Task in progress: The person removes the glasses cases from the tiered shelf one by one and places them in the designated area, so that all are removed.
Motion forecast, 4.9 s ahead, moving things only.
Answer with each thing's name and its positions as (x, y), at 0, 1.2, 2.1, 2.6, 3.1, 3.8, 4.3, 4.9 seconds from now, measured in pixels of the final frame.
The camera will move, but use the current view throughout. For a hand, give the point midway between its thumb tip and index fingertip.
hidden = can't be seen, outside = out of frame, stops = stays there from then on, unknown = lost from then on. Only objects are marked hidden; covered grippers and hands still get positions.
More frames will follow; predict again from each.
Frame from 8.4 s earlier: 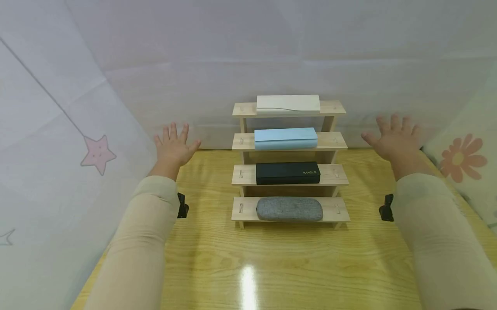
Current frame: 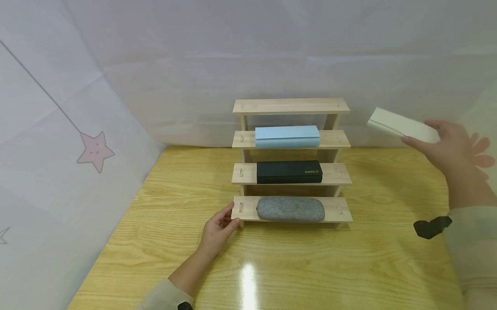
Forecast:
white glasses case: hidden (405, 160) (399, 178) (395, 182) (392, 186) stops

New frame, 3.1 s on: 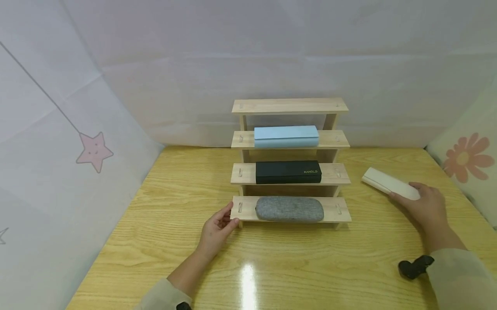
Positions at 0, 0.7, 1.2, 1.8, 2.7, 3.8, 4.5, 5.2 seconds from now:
right hand: (396, 188) (393, 189) (392, 188) (400, 191) (409, 192) (406, 181) (400, 168) (389, 150)

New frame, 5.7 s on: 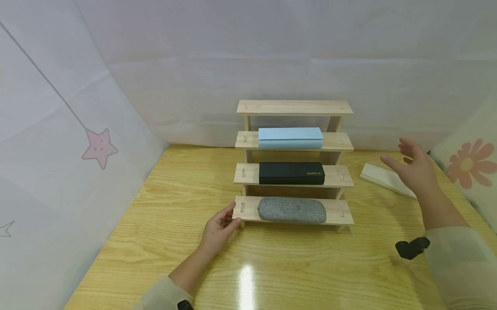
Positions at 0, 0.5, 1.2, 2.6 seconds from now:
right hand: (385, 145) (375, 139) (357, 129) (313, 126)

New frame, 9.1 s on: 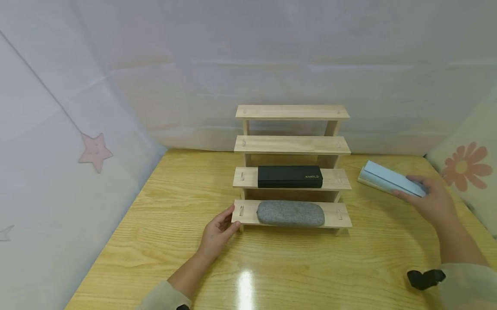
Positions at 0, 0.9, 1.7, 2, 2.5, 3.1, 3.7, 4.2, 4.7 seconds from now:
white glasses case: (381, 187) (381, 187) (381, 187) (381, 187) (381, 187) (381, 187) (389, 180) (387, 175) (386, 173)
light blue glasses case: (393, 181) (389, 194) (386, 198) (386, 198) (386, 199) (390, 200) (392, 196) (394, 192) (394, 189)
right hand: (395, 183) (390, 197) (386, 201) (385, 201) (387, 202) (401, 206) (408, 202) (411, 198) (413, 195)

